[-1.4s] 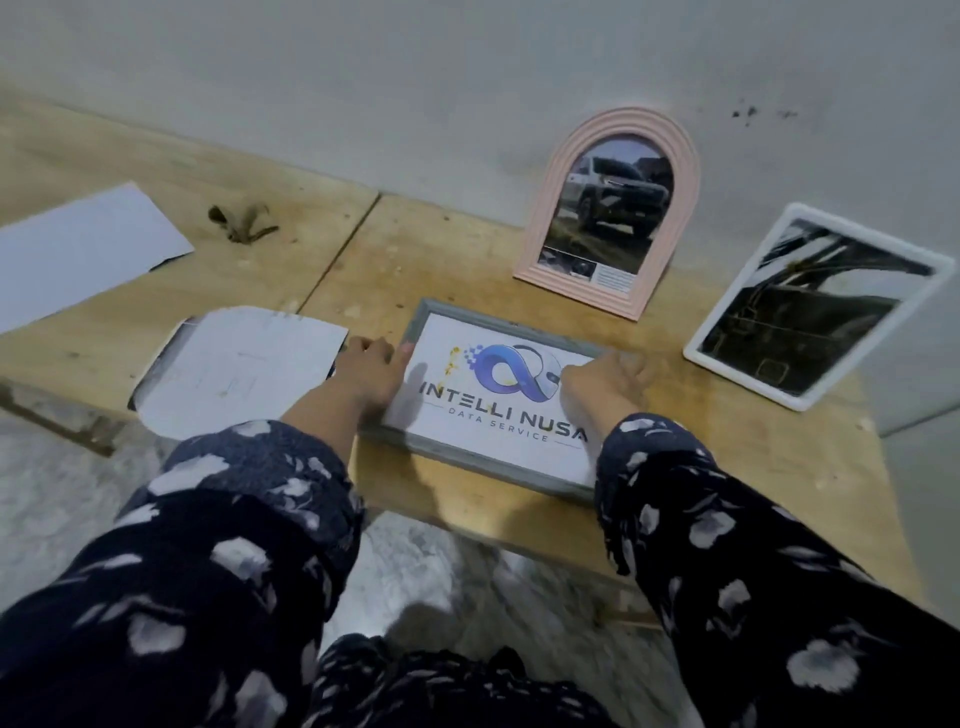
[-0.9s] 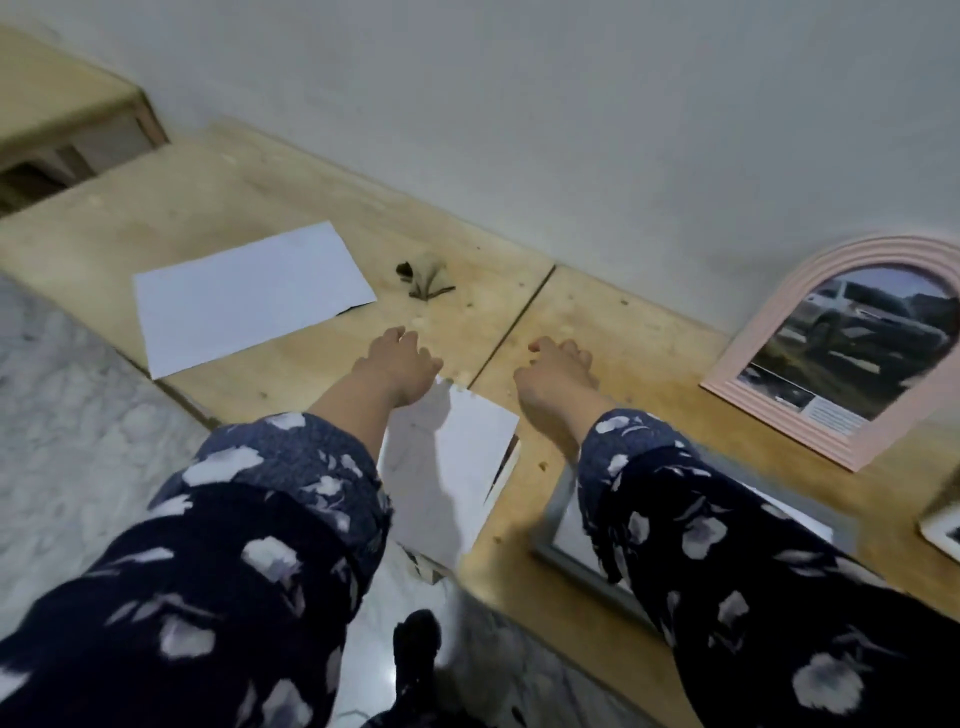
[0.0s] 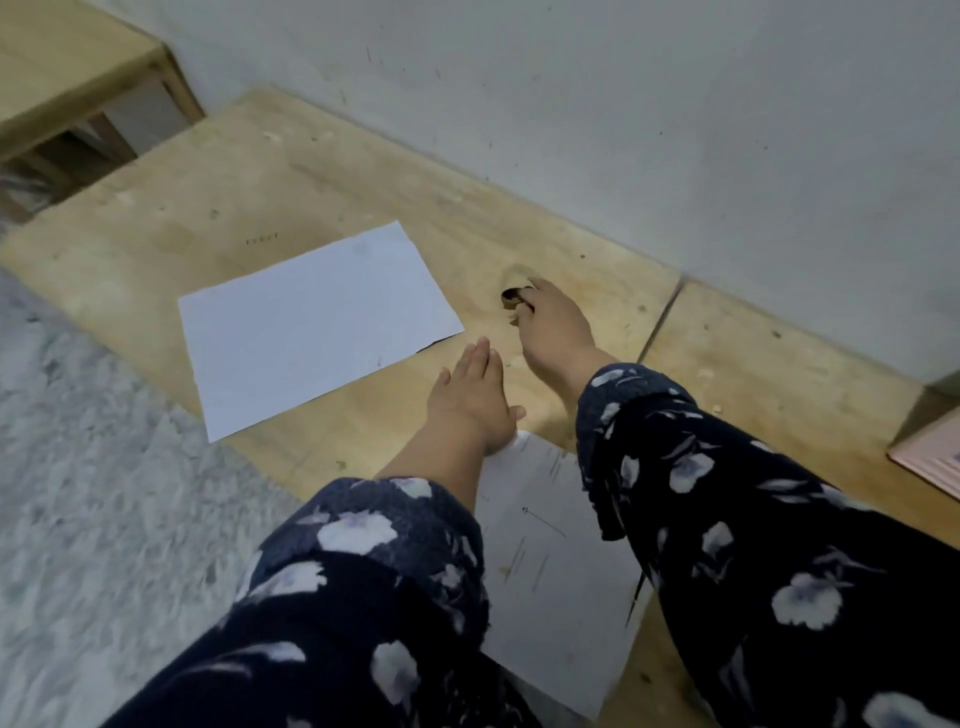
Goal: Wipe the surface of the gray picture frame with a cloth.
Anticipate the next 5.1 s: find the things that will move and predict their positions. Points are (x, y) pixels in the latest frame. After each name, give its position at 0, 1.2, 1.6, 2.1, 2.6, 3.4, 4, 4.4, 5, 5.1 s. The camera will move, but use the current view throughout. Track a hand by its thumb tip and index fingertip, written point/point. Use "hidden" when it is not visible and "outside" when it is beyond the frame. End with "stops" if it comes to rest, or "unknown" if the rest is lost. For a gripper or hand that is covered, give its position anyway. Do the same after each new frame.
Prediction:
gray rectangular picture frame: hidden (932, 716) (938, 717) outside outside outside outside outside stops
small beige cloth: (518, 288) (821, 511) (744, 506) (727, 599) (748, 697) (771, 624) (750, 493) (731, 539) (769, 666) (819, 614)
left hand: (517, 400)/(488, 342) outside/(737, 569) outside/(725, 580) outside/(723, 566) outside/(733, 581) (750, 621)/(747, 584) outside/(708, 568) outside/(703, 564) outside/(727, 577) outside/(737, 588)
right hand: (524, 299)/(512, 296) (861, 540)/(827, 494) (799, 545)/(757, 488) (777, 623)/(743, 597) outside/(740, 675) (816, 653)/(793, 606) (791, 507)/(767, 491) (773, 561)/(752, 540) (817, 689)/(745, 651) (858, 645)/(800, 595)

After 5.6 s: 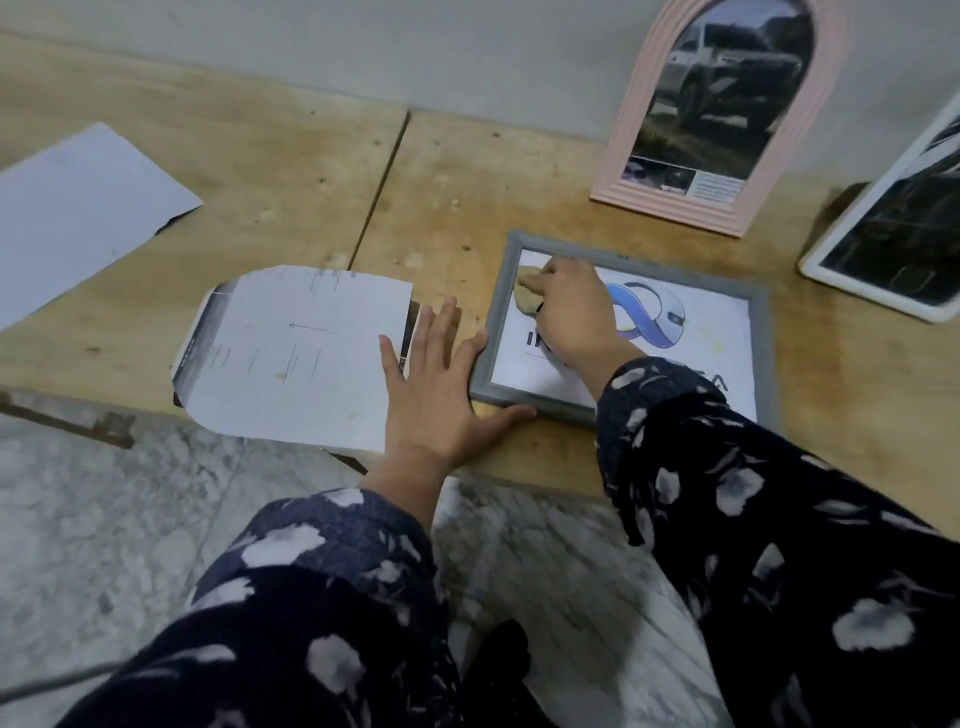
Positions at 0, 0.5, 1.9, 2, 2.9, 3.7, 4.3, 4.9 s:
small beige cloth: (528, 291) (532, 379) (614, 296) (612, 318) (652, 317) (672, 369) (678, 337) (774, 303)
left hand: (535, 400)/(483, 328) (538, 402)/(492, 322) (535, 403)/(490, 323) (537, 403)/(491, 326) (535, 404)/(492, 326) (657, 440)/(647, 334) (677, 436)/(652, 343) (679, 440)/(641, 360)
right hand: (558, 301)/(530, 281) (549, 382)/(516, 367) (639, 322)/(616, 323) (647, 343)/(622, 341) (681, 338)/(656, 337) (697, 372)/(658, 354) (719, 354)/(672, 323) (777, 302)/(751, 287)

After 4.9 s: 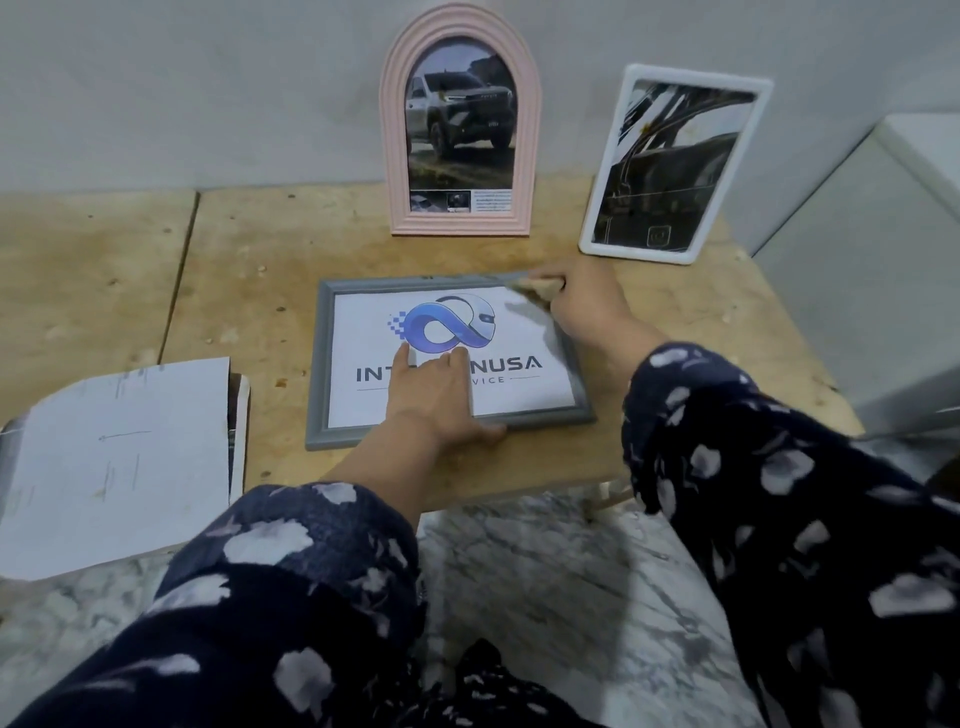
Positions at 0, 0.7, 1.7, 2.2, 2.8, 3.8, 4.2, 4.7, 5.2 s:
gray rectangular picture frame: (446, 354) (447, 355) (446, 357) (447, 355) (448, 355) (441, 356) (429, 359) stops
small beige cloth: (543, 287) (533, 389) (558, 286) (583, 370) (584, 404) (504, 432) (499, 427) (472, 429) (399, 442)
left hand: (508, 424)/(464, 365) (511, 427)/(464, 362) (585, 419)/(540, 341) (585, 417)/(543, 338) (543, 438)/(511, 357) (443, 425)/(417, 386) (371, 443)/(365, 390) (346, 439)/(315, 386) (339, 438)/(312, 377)
right hand: (543, 286)/(524, 279) (540, 376)/(518, 374) (560, 280)/(549, 291) (580, 365)/(566, 365) (589, 400)/(575, 394) (509, 423)/(499, 408) (508, 432)/(502, 409) (479, 432)/(474, 415) (403, 439)/(399, 422)

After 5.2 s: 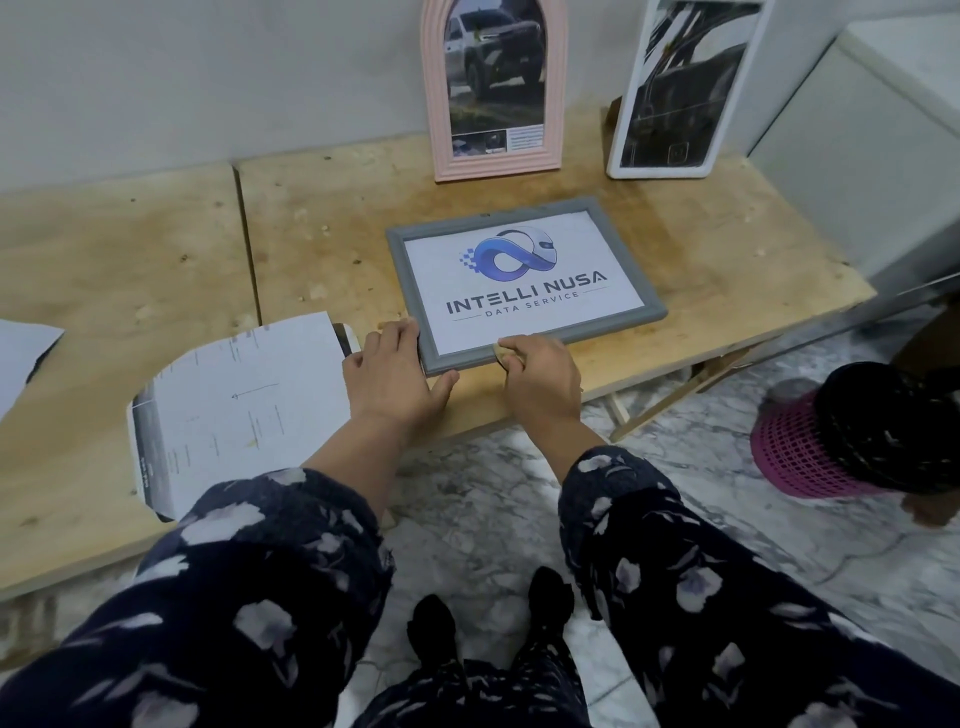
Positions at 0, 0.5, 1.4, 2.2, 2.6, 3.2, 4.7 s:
small beige cloth: (507, 357) (458, 368) (494, 223) (405, 235) (477, 226) (521, 218) (585, 200)
left hand: (454, 362)/(413, 314) (415, 355)/(412, 314) (402, 276)/(376, 251) (406, 253)/(390, 246) (402, 250)/(388, 242) (455, 222)/(445, 190) (504, 214)/(495, 209)
right hand: (514, 352)/(501, 341) (463, 361)/(453, 350) (487, 210)/(493, 229) (413, 220)/(404, 234) (492, 210)/(473, 223) (535, 203)/(522, 217) (609, 195)/(594, 200)

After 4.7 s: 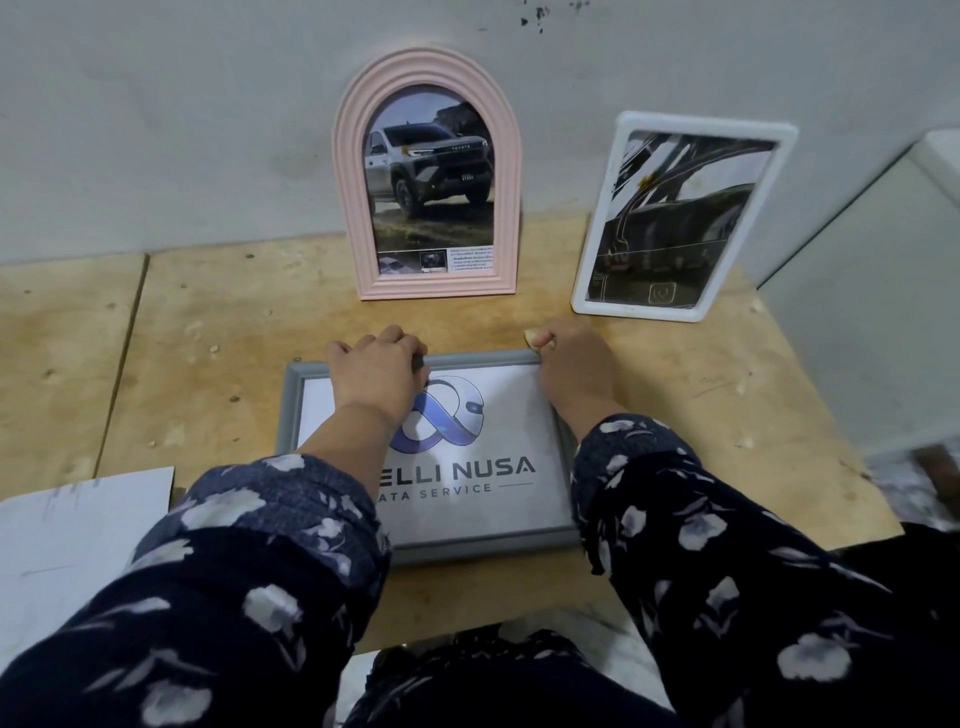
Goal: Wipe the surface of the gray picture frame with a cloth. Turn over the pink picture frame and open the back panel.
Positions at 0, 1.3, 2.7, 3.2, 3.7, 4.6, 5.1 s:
gray rectangular picture frame: (430, 450) (321, 413) (67, 227) (82, 225) (71, 225) stops
small beige cloth: (535, 338) (471, 294) (282, 352) stops
pink arched picture frame: (430, 180) (430, 180) (430, 180) (430, 180) (430, 180) (419, 200) (398, 289)
left hand: (421, 356)/(419, 342) (101, 395)/(100, 381) outside outside (71, 179)/(4, 128) (345, 182)/(329, 196) (207, 217)/(251, 236)
right hand: (558, 344)/(540, 346) (470, 299)/(462, 289) (252, 237)/(254, 219) (261, 231)/(263, 210) (346, 215)/(343, 204) (510, 199)/(505, 175) (507, 237)/(469, 183)

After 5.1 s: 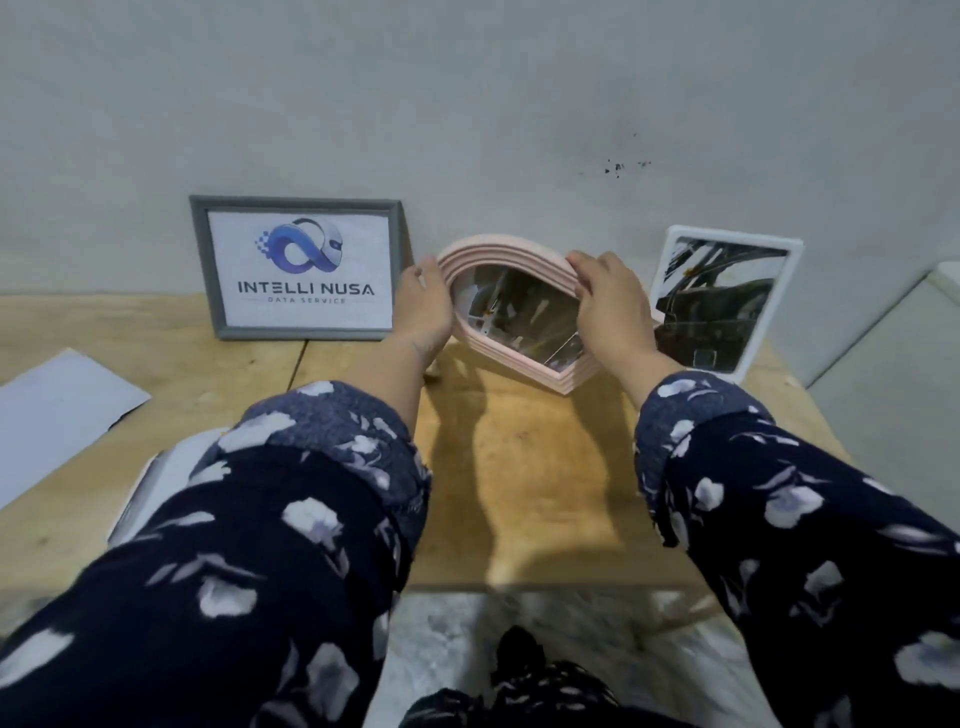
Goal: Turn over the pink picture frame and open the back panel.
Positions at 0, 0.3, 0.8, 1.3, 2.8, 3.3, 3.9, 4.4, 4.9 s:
pink arched picture frame: (513, 312) (515, 400) (513, 475) (509, 481) stops
brown arched back panel: hidden hidden (513, 470) (509, 477) (508, 477) (506, 478) (504, 477) (506, 469) (575, 420)
left hand: (421, 254)/(427, 274) (418, 365)/(401, 380) (416, 466)/(403, 469) (438, 498)/(417, 466) (461, 489)/(418, 476) (454, 483)/(400, 472) (452, 478)/(418, 484) (446, 488)/(400, 464) (520, 430)/(472, 403)
right hand: (589, 283)/(568, 251) (577, 408)/(542, 372) (550, 545)/(519, 495) (547, 550)/(584, 488) (576, 562)/(595, 496) (574, 556)/(596, 493) (580, 557)/(598, 490) (579, 556)/(610, 456) (642, 472)/(654, 431)

